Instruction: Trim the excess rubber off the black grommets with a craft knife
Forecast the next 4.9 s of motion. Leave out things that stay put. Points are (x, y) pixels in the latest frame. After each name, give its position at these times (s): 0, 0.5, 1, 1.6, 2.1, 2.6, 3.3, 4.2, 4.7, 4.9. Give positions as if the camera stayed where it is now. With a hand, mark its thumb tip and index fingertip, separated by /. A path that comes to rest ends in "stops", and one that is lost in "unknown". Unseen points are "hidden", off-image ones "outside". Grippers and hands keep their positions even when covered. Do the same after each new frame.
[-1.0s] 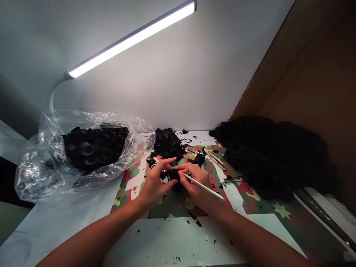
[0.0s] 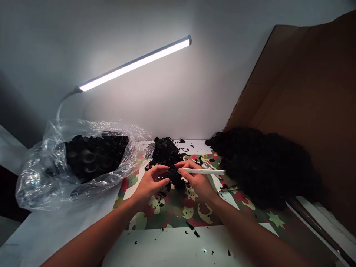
white craft knife: (204, 171) (181, 190) (176, 195) (177, 187) (183, 177) (184, 203) (185, 201) (188, 185) (195, 171) (198, 169)
black rubber grommet: (173, 175) (170, 180) (171, 181) (171, 183) (171, 182) (169, 184) (169, 187) (167, 176) (172, 181) (173, 180)
left hand: (171, 179)/(170, 169) (172, 185)/(174, 175) (171, 184)/(172, 182) (169, 185)/(177, 186) (171, 183)/(172, 181) (171, 186)/(174, 186) (172, 187)/(172, 189) (168, 177)/(168, 174) (172, 180)/(172, 177) (172, 180)/(172, 177)
right hand: (181, 168)/(184, 175) (178, 175)/(170, 171) (173, 182)/(172, 182) (186, 186)/(183, 187) (186, 173)/(183, 176) (178, 182)/(174, 183) (178, 185)/(180, 187) (180, 176)/(184, 186) (177, 179)/(178, 185) (178, 178)/(181, 184)

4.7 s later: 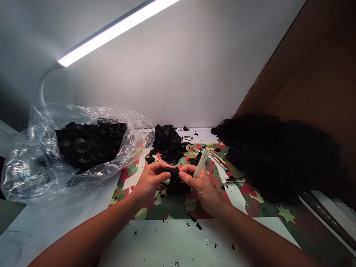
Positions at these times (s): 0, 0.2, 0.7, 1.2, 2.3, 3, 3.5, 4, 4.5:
white craft knife: (201, 164) (204, 161) (189, 184) (196, 185) (175, 194) (179, 213) (187, 167) (195, 160) (203, 154)
black rubber grommet: (174, 174) (174, 173) (175, 169) (172, 173) (168, 178) (172, 178) (170, 171) (173, 172) (168, 166)
left hand: (173, 174)/(173, 169) (173, 173)/(173, 169) (174, 171)/(176, 163) (175, 181)/(175, 160) (171, 184)/(176, 182) (174, 175)/(165, 175) (171, 172)/(167, 169) (172, 172)/(172, 166) (164, 164)/(167, 160)
right hand: (179, 172)/(180, 178) (181, 171)/(183, 177) (179, 175)/(181, 182) (185, 169)/(180, 169) (179, 177)/(178, 184) (179, 181)/(184, 194) (187, 162)/(187, 171) (179, 170)/(183, 181) (190, 159)/(185, 173)

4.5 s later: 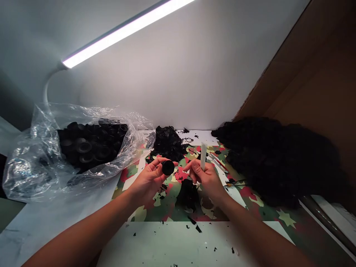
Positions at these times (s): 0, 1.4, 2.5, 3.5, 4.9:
white craft knife: (203, 156) (175, 183) (199, 160) (220, 172) (203, 194)
black rubber grommet: (168, 168) (171, 172) (92, 123) hidden hidden
black rubber grommet: hidden hidden hidden (183, 181) (169, 174)
left hand: (165, 165)/(167, 161) (170, 166)/(171, 180) (100, 127)/(102, 122) (188, 184)/(190, 176) (177, 182)/(177, 163)
right hand: (190, 161)/(185, 175) (183, 173)/(174, 177) (193, 160)/(194, 168) (201, 159)/(192, 164) (180, 181)/(182, 186)

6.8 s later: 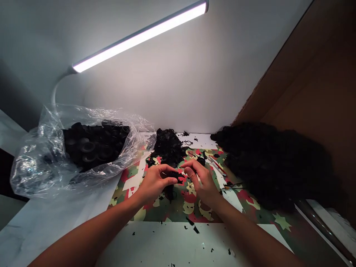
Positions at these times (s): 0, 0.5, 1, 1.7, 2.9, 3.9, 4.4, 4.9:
white craft knife: (194, 194) (179, 204) (203, 194) (200, 166) (202, 166) (193, 174) (198, 164) (192, 162)
black rubber grommet: (172, 176) (171, 181) (162, 168) (176, 175) (176, 171) (176, 171) (176, 174) (173, 175)
left hand: (178, 180)/(179, 175) (174, 186)/(175, 188) (170, 172)/(169, 169) (180, 179)/(177, 172) (175, 171)/(175, 163) (179, 177)/(178, 162) (180, 182)/(183, 165) (179, 182)/(179, 174)
right hand: (187, 168)/(183, 172) (180, 182)/(180, 187) (188, 173)/(194, 186) (181, 172)/(181, 181) (191, 163)/(196, 174) (183, 175)/(181, 173) (183, 175)/(186, 173) (185, 169)/(183, 176)

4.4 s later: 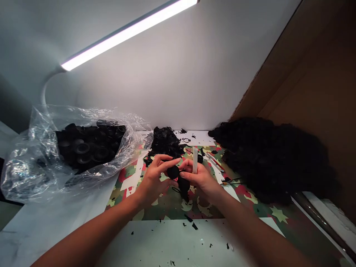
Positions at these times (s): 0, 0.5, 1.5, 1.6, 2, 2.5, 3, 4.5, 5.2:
white craft knife: (195, 161) (188, 160) (185, 169) (185, 168) (172, 179) (178, 190) (194, 168) (210, 197) (206, 195)
black rubber grommet: (173, 172) (170, 173) (170, 177) (170, 177) (171, 176) (158, 159) (171, 171) stops
left hand: (177, 180)/(180, 163) (176, 180)/(176, 172) (174, 184)/(175, 175) (174, 183)/(174, 175) (177, 187)/(175, 180) (161, 159)/(160, 160) (175, 177)/(172, 165) (170, 171)/(171, 162) (173, 174)/(169, 162)
right hand: (180, 173)/(183, 170) (181, 167)/(180, 174) (179, 181)/(178, 176) (180, 180)/(178, 177) (178, 182)/(177, 185) (184, 183)/(186, 188) (177, 171)/(177, 179) (181, 178)/(184, 183) (179, 178)/(179, 185)

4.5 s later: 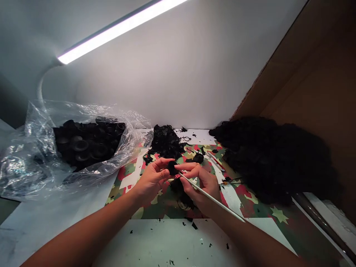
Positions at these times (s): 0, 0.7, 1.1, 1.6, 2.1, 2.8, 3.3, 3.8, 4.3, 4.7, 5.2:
white craft knife: (211, 197) (207, 196) (203, 198) (213, 188) (209, 194) (209, 191) (204, 200) (213, 184) (209, 187) (195, 192) (187, 199)
black rubber grommet: (172, 168) (171, 167) (170, 167) (171, 165) (172, 165) (172, 166) (173, 169) (173, 169) (172, 167) (164, 156) (170, 169)
left hand: (170, 170)/(172, 161) (173, 173)/(170, 161) (175, 173)/(169, 163) (170, 168)/(170, 158) (172, 169)/(173, 159) (171, 168)/(172, 159) (173, 169)/(174, 162) (171, 170)/(175, 161) (174, 171)/(172, 161) (162, 159)/(163, 149) (170, 174)/(173, 157)
right hand: (182, 178)/(184, 182) (179, 178)/(180, 184) (180, 177)/(178, 183) (187, 170)/(189, 178) (182, 177)/(184, 183) (181, 177)/(183, 186) (184, 172)/(177, 174) (185, 173)/(188, 182) (181, 176)/(186, 186) (182, 172)/(179, 179) (212, 162)/(212, 158)

